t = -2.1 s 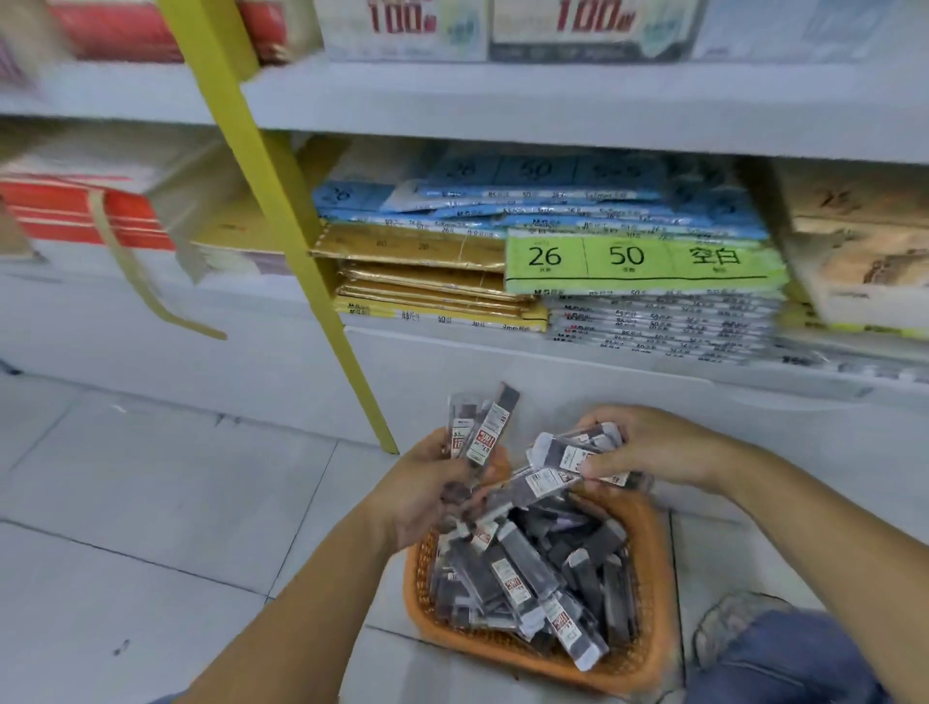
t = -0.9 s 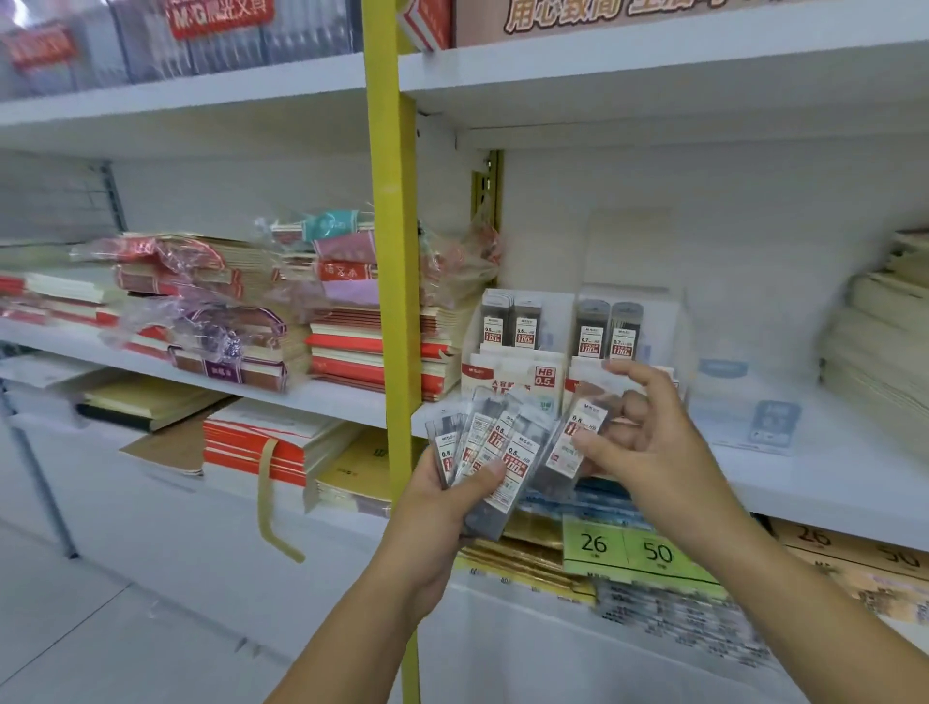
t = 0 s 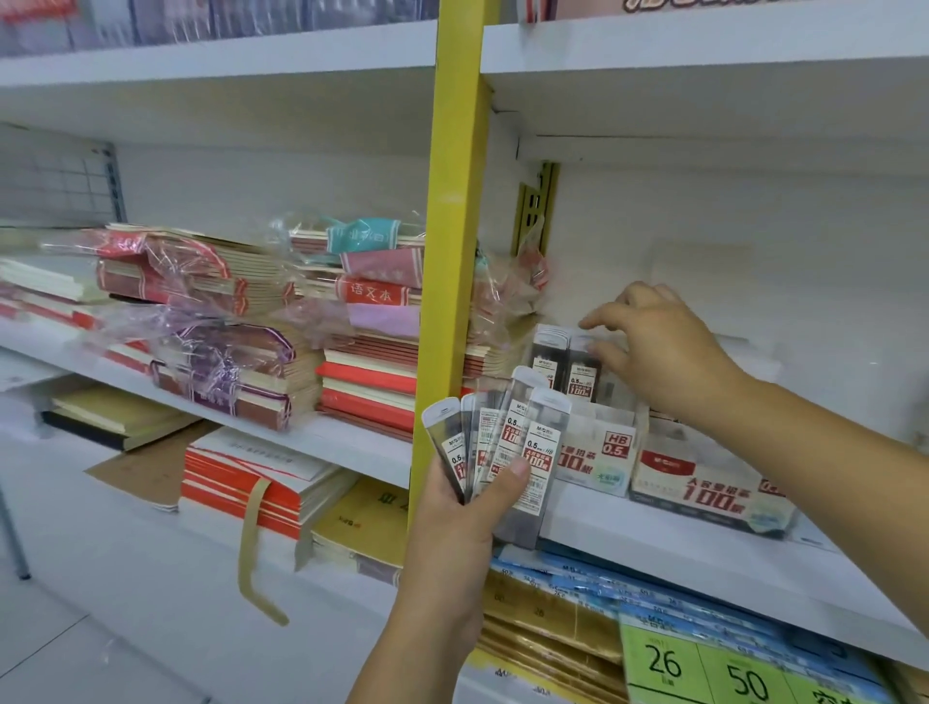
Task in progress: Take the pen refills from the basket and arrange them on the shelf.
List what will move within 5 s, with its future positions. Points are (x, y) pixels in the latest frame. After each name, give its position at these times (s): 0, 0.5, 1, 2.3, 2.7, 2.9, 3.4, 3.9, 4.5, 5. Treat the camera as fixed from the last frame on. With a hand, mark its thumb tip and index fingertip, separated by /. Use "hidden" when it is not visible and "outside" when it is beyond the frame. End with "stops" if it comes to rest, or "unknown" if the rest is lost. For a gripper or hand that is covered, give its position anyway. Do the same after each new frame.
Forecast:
pencil lead refill tube: (534, 464) (615, 362) (588, 359) (588, 371) stops
pencil lead refill tube: (511, 428) (527, 433) (507, 430) (625, 373) (638, 375) stops
pencil lead refill tube: hidden hidden hidden (517, 457) (539, 458) (561, 455) (583, 492) (769, 341) (708, 395) (727, 402)
pencil lead refill tube: hidden hidden hidden hidden (513, 446) (528, 449) (510, 458) (563, 469) (582, 478) (638, 489)
pencil lead refill tube: (453, 453) (458, 453) (444, 447) (475, 449) (492, 453) (504, 453) (479, 454) (533, 452) (550, 462) (587, 489)
left hand: (534, 470)/(503, 427) (523, 453)/(514, 432) (501, 449)/(487, 422) (519, 451)/(531, 445) (545, 460)/(540, 431) (565, 459)/(555, 432) (551, 466)/(535, 460) (556, 460)/(579, 437) (582, 464)/(589, 436) (624, 482)/(628, 461)
right hand: (584, 339)/(576, 322) (626, 327)/(642, 302) (583, 337)/(587, 316) (615, 346)/(628, 330) (625, 327)/(616, 309) (555, 418)/(548, 371) (594, 483)/(597, 461) (766, 325)/(789, 283) (719, 363)/(712, 347) (640, 455)/(637, 415)

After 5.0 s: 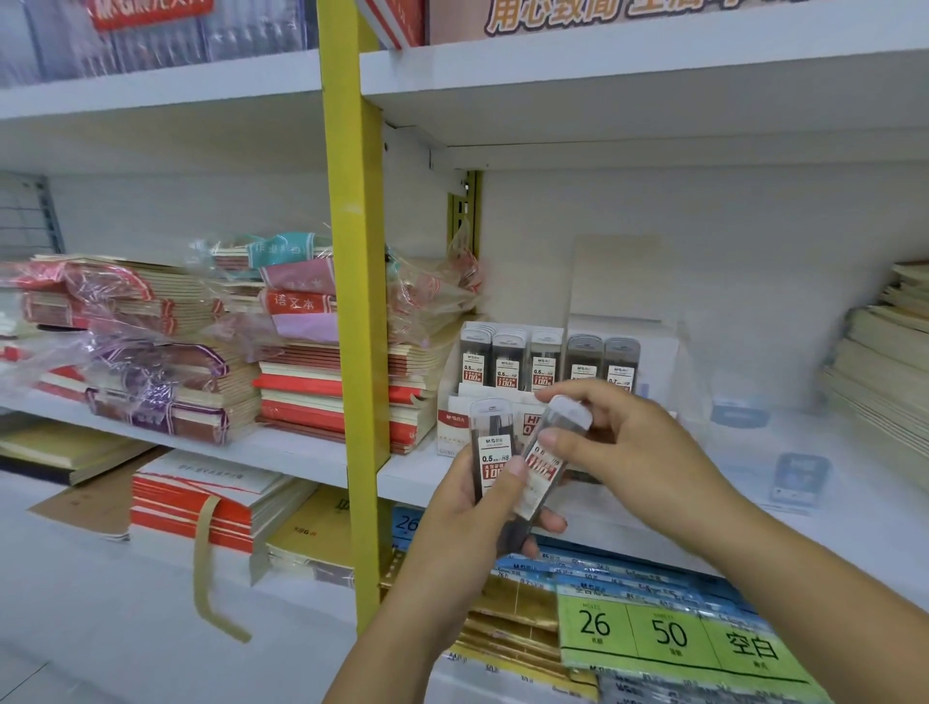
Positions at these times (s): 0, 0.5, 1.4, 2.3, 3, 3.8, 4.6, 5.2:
pencil lead refill tube: (546, 462) (547, 353) (535, 374) hidden hidden hidden hidden hidden
pencil lead refill tube: (495, 464) (461, 436) (513, 369) (544, 364) hidden hidden hidden (539, 366)
left hand: (523, 454)/(534, 437) (459, 436)/(472, 420) (492, 435)/(481, 401) (509, 456)/(487, 387) outside outside outside outside
right hand: (538, 429)/(531, 393) (539, 330)/(527, 297) (529, 313)/(520, 286) (542, 328)/(534, 313) outside outside outside outside

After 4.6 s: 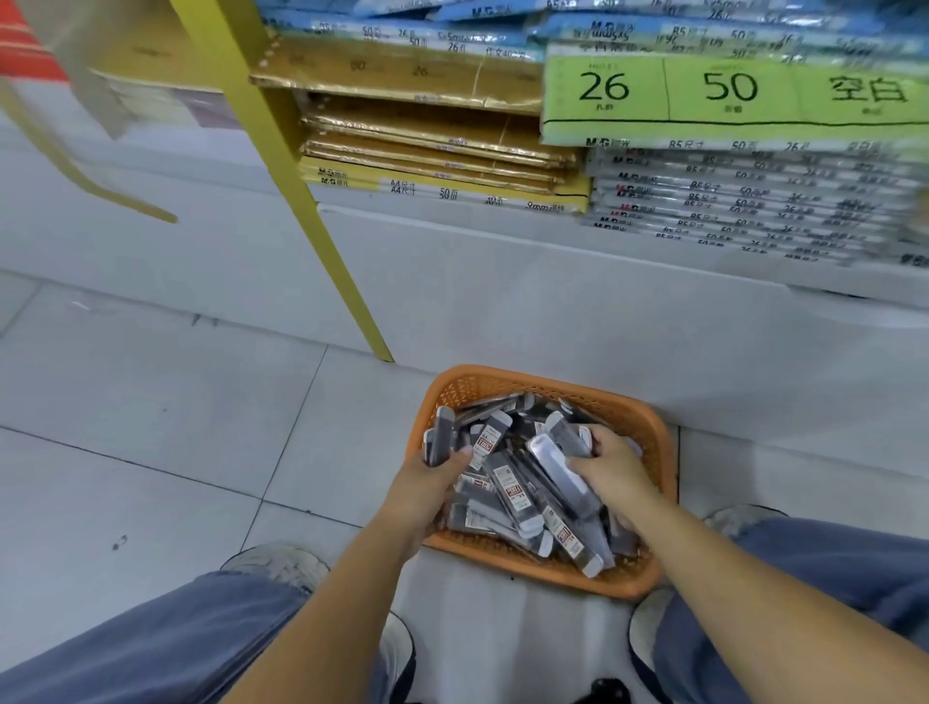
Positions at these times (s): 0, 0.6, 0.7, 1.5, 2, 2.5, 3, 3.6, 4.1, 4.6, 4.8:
pencil lead refill tube: hidden (578, 281) (625, 216) hidden outside hidden outside hidden hidden hidden hidden
pencil lead refill tube: (441, 440) (435, 317) (379, 278) outside outside outside outside hidden outside outside outside
left hand: (470, 448)/(455, 465) (497, 303)/(504, 299) (426, 256)/(457, 267) outside outside outside unknown
right hand: (565, 460)/(565, 431) (546, 295)/(544, 260) (583, 229)/(582, 194) unknown

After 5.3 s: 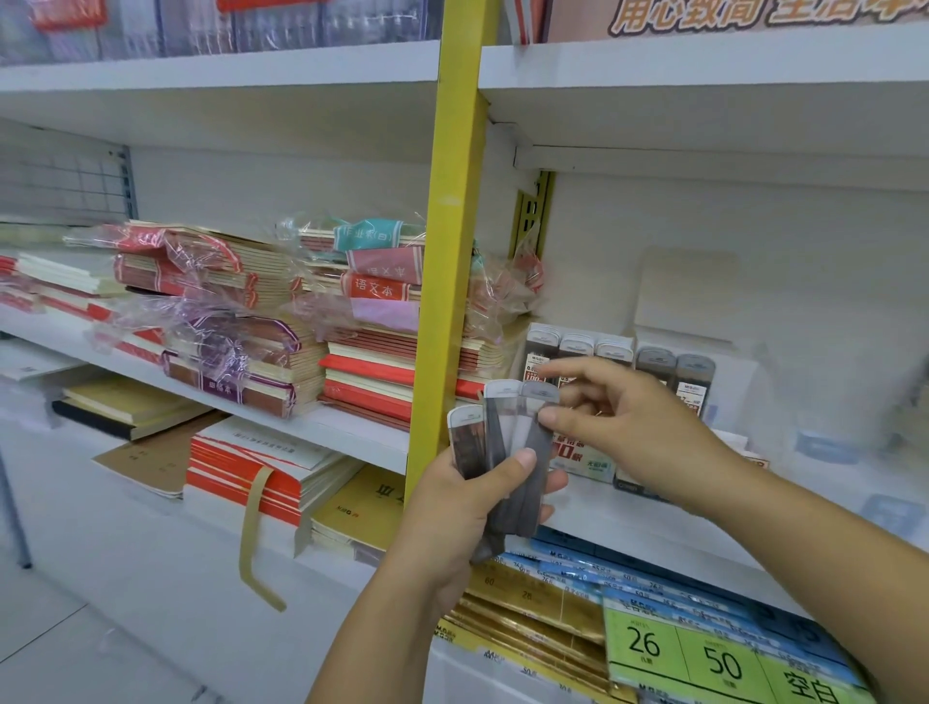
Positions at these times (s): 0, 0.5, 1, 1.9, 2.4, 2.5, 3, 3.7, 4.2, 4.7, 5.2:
pencil lead refill tube: (530, 454) (568, 444) (677, 337) (695, 394) (698, 384) stops
pencil lead refill tube: (501, 443) (503, 454) (517, 459) (553, 474) (648, 473) (660, 478) (659, 479) (537, 371) stops
pencil lead refill tube: (469, 450) (471, 461) (484, 462) (525, 462) (585, 509) (580, 508) (564, 494) (462, 451) (502, 467) (569, 500) (590, 455)
left hand: (534, 454)/(530, 430) (545, 471)/(535, 452) (529, 445)/(541, 463) (576, 449)/(574, 446) (630, 489)/(630, 501) (635, 508)/(631, 500) (606, 487)/(600, 481) (477, 442)/(490, 442) (517, 460)/(533, 449) (557, 509)/(574, 486) (578, 492)/(574, 439)
right hand: (538, 407)/(528, 370) (586, 406)/(580, 374) (701, 303)/(723, 265) (696, 362)/(680, 347) (667, 453)/(655, 432) (690, 441)/(667, 424) (704, 443)/(704, 422) (540, 345)/(534, 333) (539, 396)/(519, 392) (609, 455)/(592, 440) (622, 426)/(629, 393)

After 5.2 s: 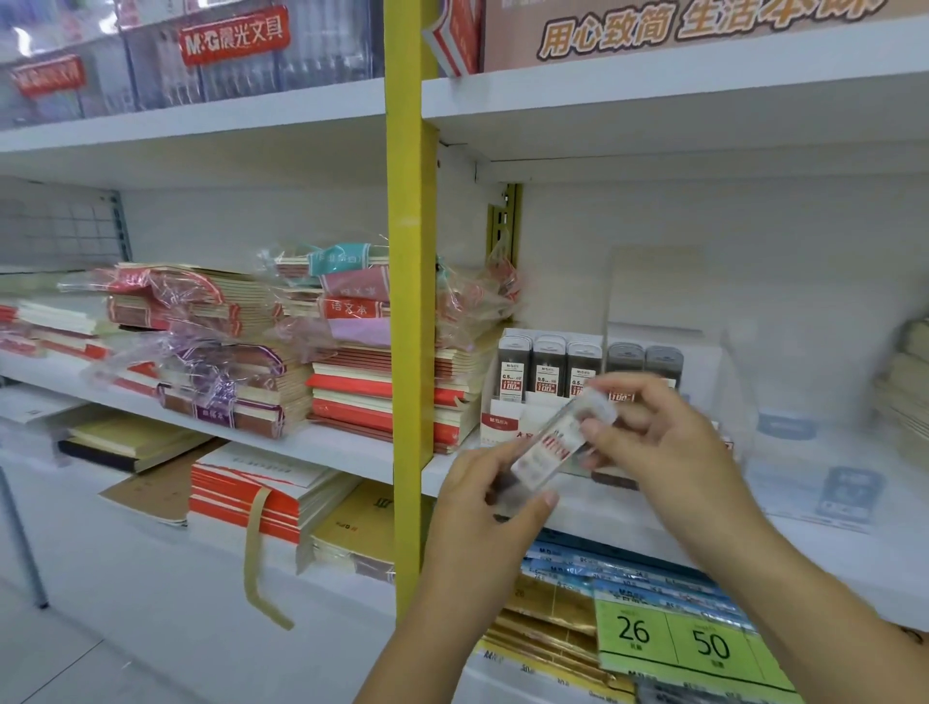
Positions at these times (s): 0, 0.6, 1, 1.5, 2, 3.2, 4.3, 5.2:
pencil lead refill tube: (552, 447) (504, 373) (508, 363) stops
pencil lead refill tube: hidden hidden hidden hidden hidden hidden (617, 571) (590, 565)
pencil lead refill tube: hidden hidden hidden hidden hidden outside (566, 569) (509, 543)
pencil lead refill tube: hidden hidden hidden hidden hidden outside (507, 544) (486, 493)
left hand: (549, 485)/(541, 434) (526, 470)/(494, 402) (501, 502)/(497, 461) outside outside outside (562, 521)/(562, 531) (533, 499)/(532, 505)
right hand: (581, 418)/(583, 386) (501, 338)/(499, 331) (563, 370)/(544, 366) outside outside outside (586, 542)/(565, 538) (578, 572)/(564, 518)

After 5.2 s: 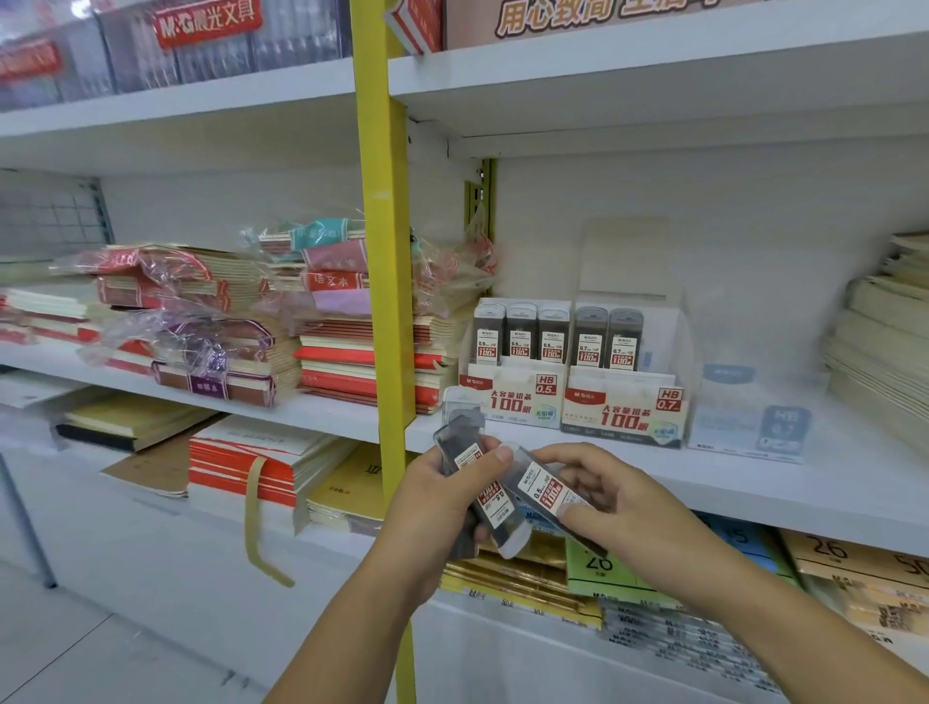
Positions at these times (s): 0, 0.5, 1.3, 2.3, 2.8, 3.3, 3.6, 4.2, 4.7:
pencil lead refill tube: (552, 496) (488, 305) (470, 334) hidden hidden hidden hidden hidden hidden
pencil lead refill tube: (483, 486) (423, 429) (436, 424) (484, 340) stops
pencil lead refill tube: hidden hidden hidden (420, 421) (474, 440) (512, 423) (530, 402) (628, 325) (660, 334)
pencil lead refill tube: (462, 443) (381, 393) (394, 386) (393, 398) (446, 417) (455, 425) (465, 422) (503, 397) (511, 396)
left hand: (503, 446)/(504, 453) (417, 382)/(421, 405) (439, 387)/(440, 404) (421, 399)/(429, 389) (477, 425)/(485, 409) (507, 455)/(486, 425) (499, 431)/(498, 419) (512, 395)/(526, 397) (518, 395)/(535, 393)
right hand: (543, 506)/(528, 458) (493, 287)/(495, 250) (457, 435)/(464, 404) (480, 316)/(471, 298) (487, 400)/(472, 373) (534, 381)/(532, 357) (557, 365)/(555, 345) (637, 297)/(628, 284) (660, 302)/(663, 286)

